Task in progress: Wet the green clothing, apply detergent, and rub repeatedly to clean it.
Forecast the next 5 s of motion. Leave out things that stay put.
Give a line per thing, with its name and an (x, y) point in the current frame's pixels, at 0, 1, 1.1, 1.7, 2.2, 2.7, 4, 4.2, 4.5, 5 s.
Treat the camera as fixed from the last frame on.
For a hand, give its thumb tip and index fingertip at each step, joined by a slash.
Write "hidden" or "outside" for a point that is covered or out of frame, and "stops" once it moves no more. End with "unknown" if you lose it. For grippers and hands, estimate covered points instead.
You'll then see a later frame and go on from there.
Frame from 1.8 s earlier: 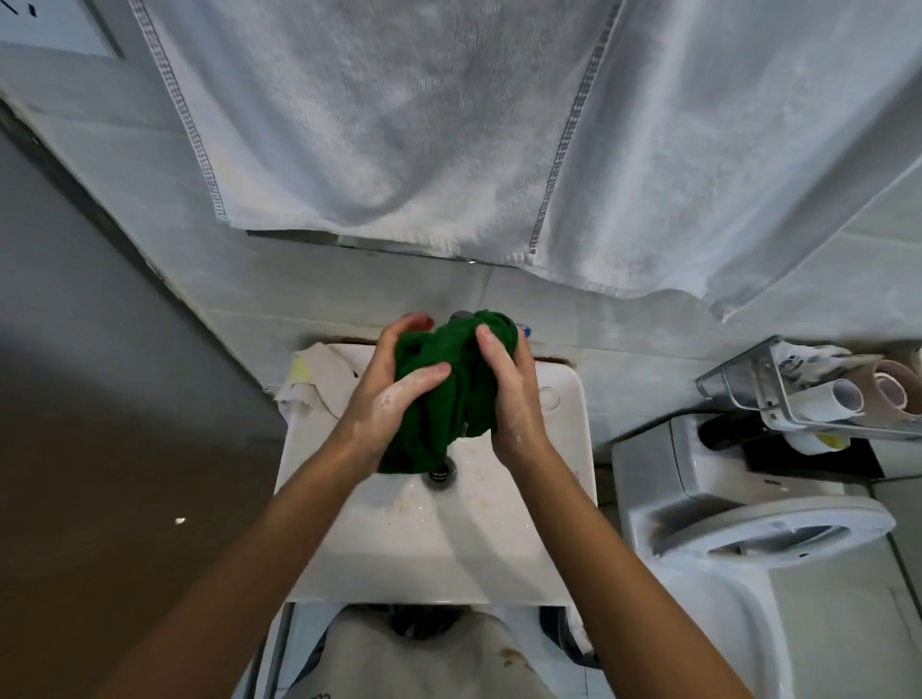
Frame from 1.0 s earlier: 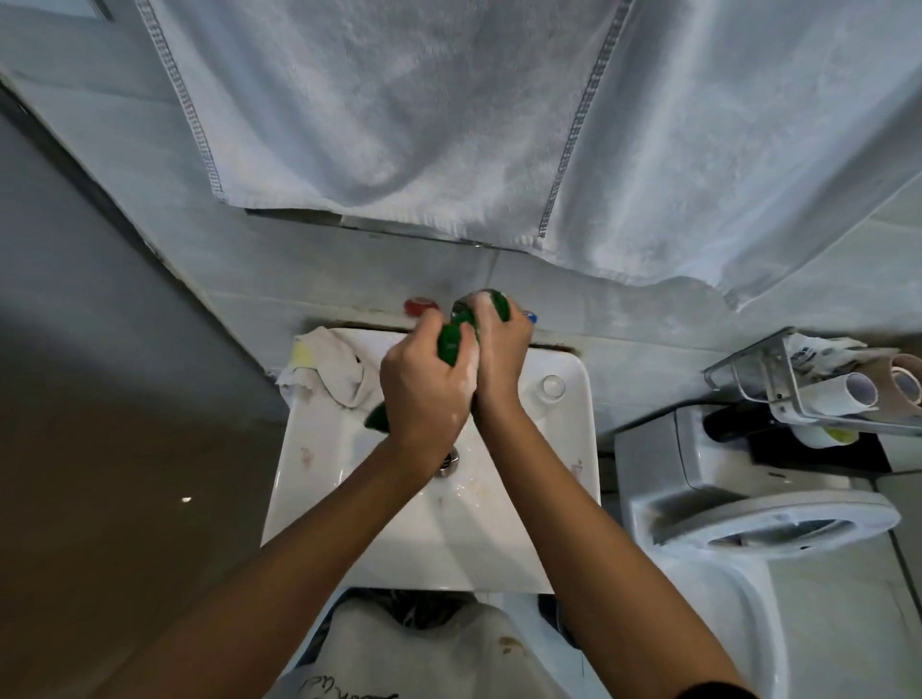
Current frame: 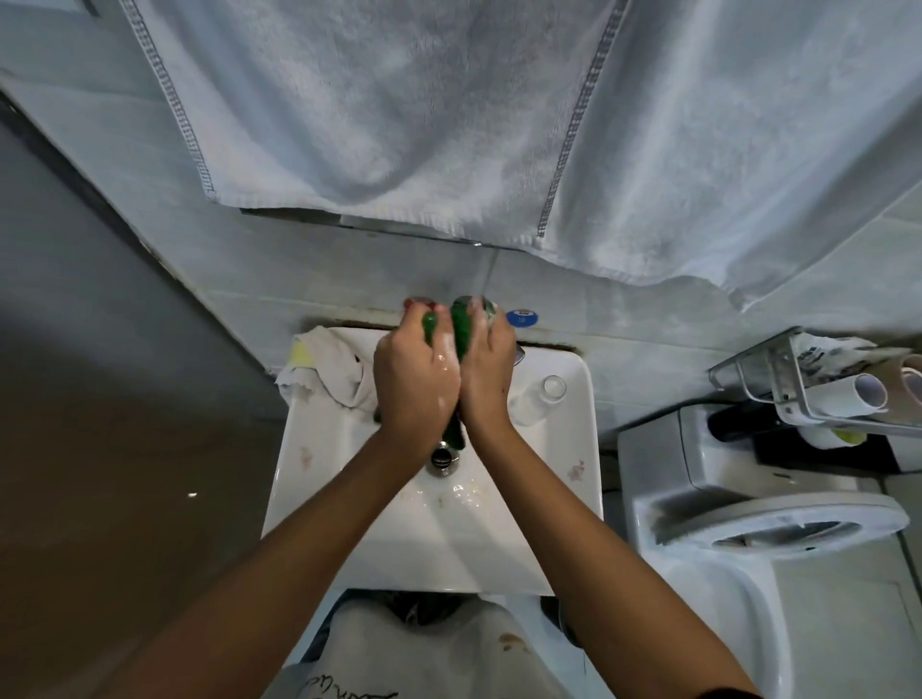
green cloth garment: (460, 334) (422, 398) (434, 390) (428, 396) (455, 381) (437, 433) (445, 420) (446, 360) (369, 392) (436, 391)
left hand: (435, 300)/(439, 320) (414, 400)/(407, 379) (413, 385)/(403, 365) (421, 381)/(403, 363) (444, 332)/(428, 362) (440, 299)/(442, 343) (440, 290)/(444, 336) (461, 321)/(463, 364) (465, 309)/(466, 350) (428, 275)/(426, 328)
right hand: (473, 304)/(451, 314) (452, 370)/(479, 332) (447, 383)/(479, 335) (434, 402)/(449, 375) (457, 323)/(449, 348) (456, 323)/(447, 335) (463, 322)/(461, 338) (467, 320)/(467, 332) (470, 308)/(472, 324) (451, 323)/(445, 343)

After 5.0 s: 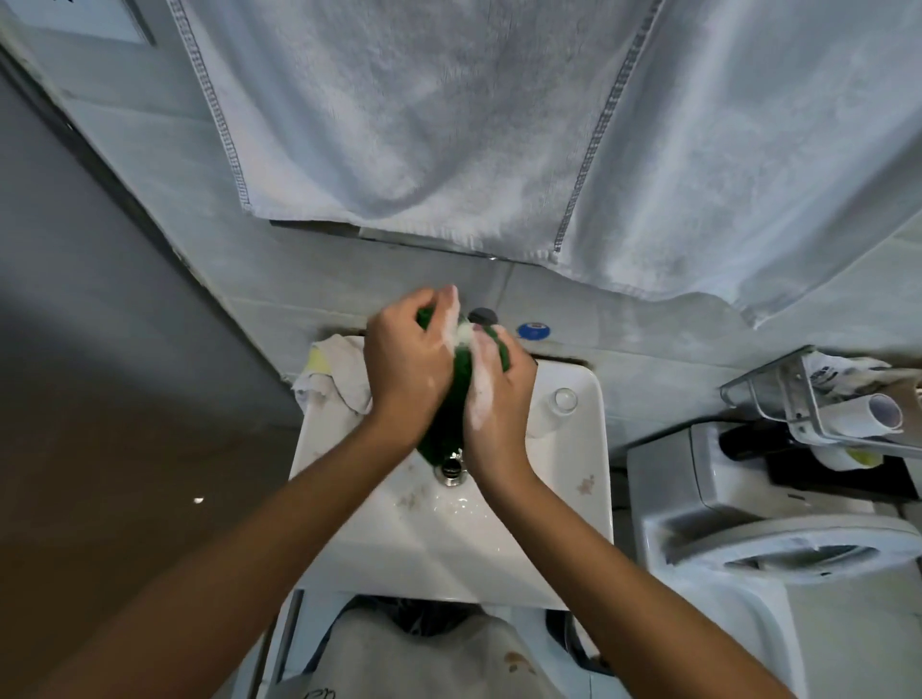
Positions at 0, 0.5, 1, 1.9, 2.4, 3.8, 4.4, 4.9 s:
green cloth garment: (454, 396) (469, 362) (468, 395) (466, 409) (472, 409) (460, 439) (455, 448) (455, 447)
left hand: (449, 285)/(446, 335) (490, 327)/(485, 365) (467, 301)/(454, 346) (456, 383)/(465, 369) (449, 404)/(436, 388) (459, 440)/(429, 449) (430, 454)/(425, 432) (398, 465)/(407, 456)
right hand: (470, 332)/(464, 350) (486, 318)/(485, 337) (479, 340)/(466, 357) (478, 405)/(489, 389) (474, 389)/(490, 383) (467, 452)/(513, 468) (479, 455)/(477, 432) (496, 474)/(499, 459)

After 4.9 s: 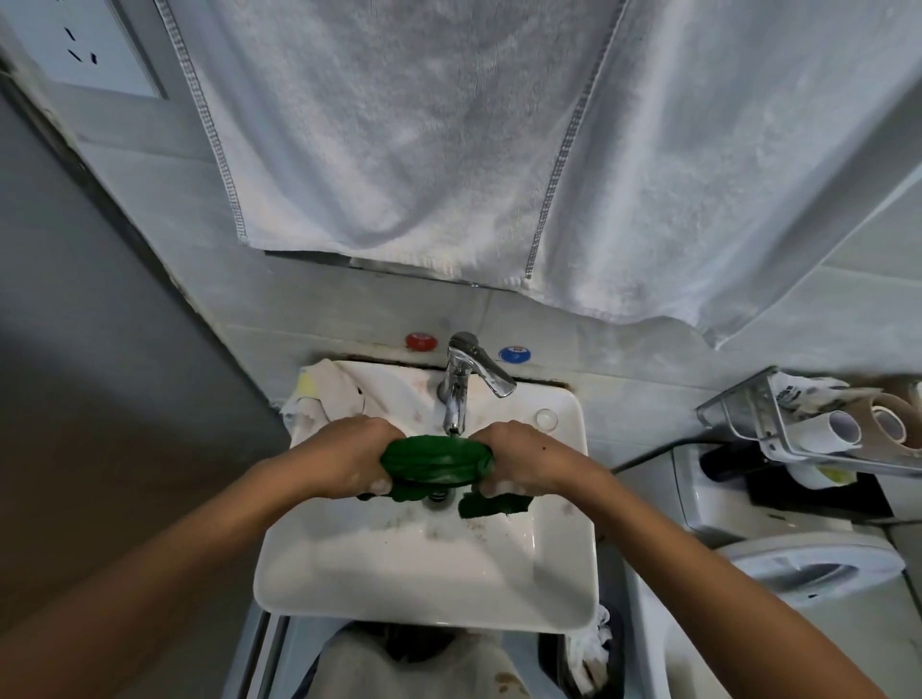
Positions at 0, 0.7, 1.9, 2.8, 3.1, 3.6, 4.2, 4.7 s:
green cloth garment: (436, 464) (441, 437) (463, 410) (455, 401) (450, 427) (463, 429) (454, 410) (440, 452)
left hand: (381, 483)/(390, 473) (425, 409)/(424, 401) (445, 377)/(453, 409) (441, 372)/(446, 405) (434, 359)/(440, 392) (444, 367)/(456, 391) (460, 397)/(464, 422) (454, 461)/(440, 411)
right hand: (476, 490)/(478, 474) (473, 394)/(475, 418) (465, 373)/(468, 381) (459, 364)/(455, 380) (452, 377)/(446, 394) (457, 375)/(462, 385) (463, 380)/(463, 390) (455, 432)/(459, 427)

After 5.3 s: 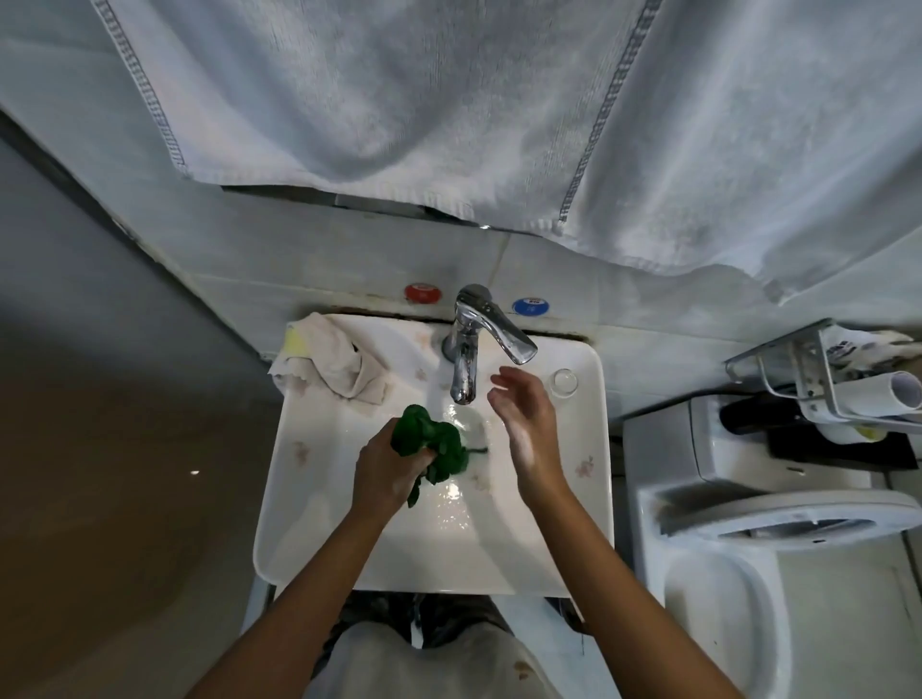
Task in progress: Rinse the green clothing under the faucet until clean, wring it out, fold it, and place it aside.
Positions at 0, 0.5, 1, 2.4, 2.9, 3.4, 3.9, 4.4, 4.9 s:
green cloth garment: (432, 444) (450, 424) (444, 419) (449, 428) (456, 432) (456, 430) (464, 444) (461, 427) (462, 416)
left hand: (439, 452)/(424, 443) (461, 434)/(449, 421) (438, 382)/(444, 401) (447, 398)/(444, 389) (454, 391)/(454, 388) (438, 380)/(442, 398) (462, 430)/(461, 380) (451, 382)/(448, 379) (446, 397)/(457, 414)
right hand: (483, 388)/(495, 369) (508, 385)/(502, 376) (441, 396)/(444, 401) (454, 392)/(447, 382) (453, 397)/(444, 397) (456, 394)/(464, 389) (453, 401)/(448, 406) (457, 401)/(446, 382) (469, 402)/(464, 419)

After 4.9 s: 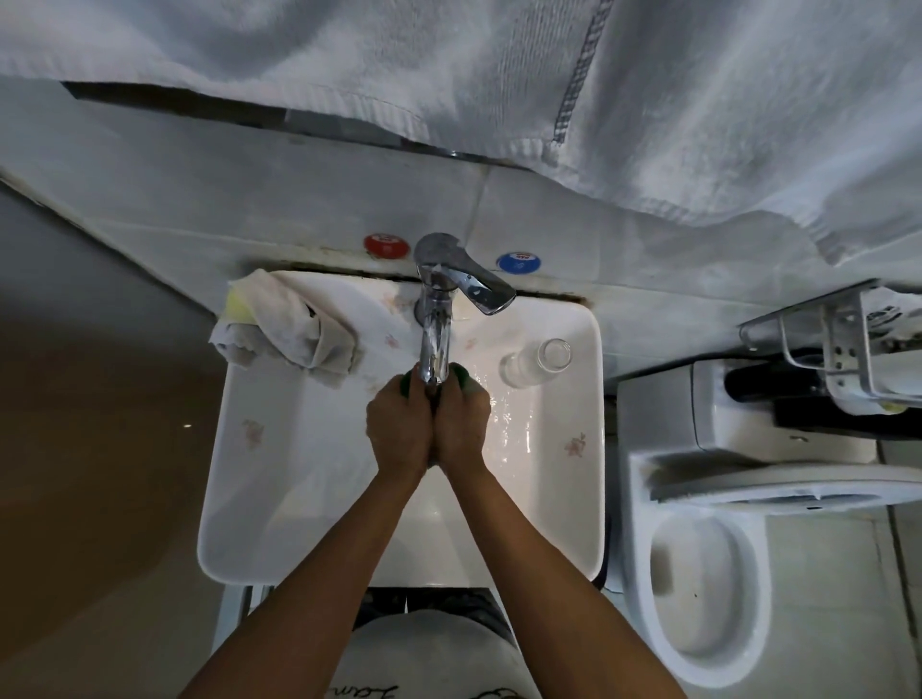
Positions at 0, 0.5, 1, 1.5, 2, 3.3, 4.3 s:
left hand: (416, 373)/(430, 393) (435, 409)/(421, 369) (418, 362)/(415, 365) (417, 373)/(415, 374) (431, 405)/(426, 379) (431, 398)/(415, 368) (408, 378)/(424, 388)
right hand: (444, 378)/(437, 398) (431, 376)/(435, 380) (432, 379)/(421, 381) (437, 380)/(426, 380) (445, 421)/(433, 360) (430, 376)/(439, 371) (446, 381)/(449, 403)

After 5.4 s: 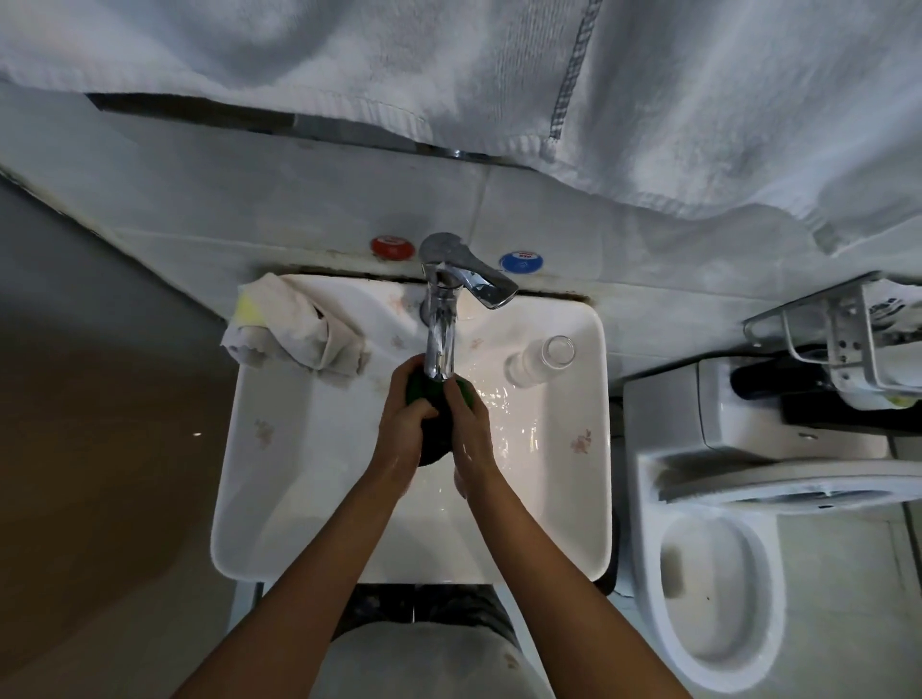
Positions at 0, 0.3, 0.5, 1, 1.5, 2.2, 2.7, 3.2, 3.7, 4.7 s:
green cloth garment: (436, 414) (442, 403) (437, 410) (435, 400) (453, 399) (436, 389) (444, 406) (422, 412) (433, 405) (421, 415)
left hand: (431, 405)/(434, 362) (414, 388)/(415, 370) (422, 370)/(431, 382) (411, 362)/(429, 390) (443, 409)/(453, 359) (434, 364)/(424, 373) (433, 383)/(439, 391) (421, 376)/(426, 381) (420, 368)/(435, 398) (414, 382)/(427, 394)
right hand: (441, 382)/(432, 375) (456, 383)/(450, 367) (445, 378)/(435, 386) (441, 372)/(434, 378) (432, 380)/(439, 370) (437, 368)/(429, 370) (460, 374)/(452, 397) (422, 377)/(413, 389) (449, 371)/(440, 394) (433, 389)/(425, 396)

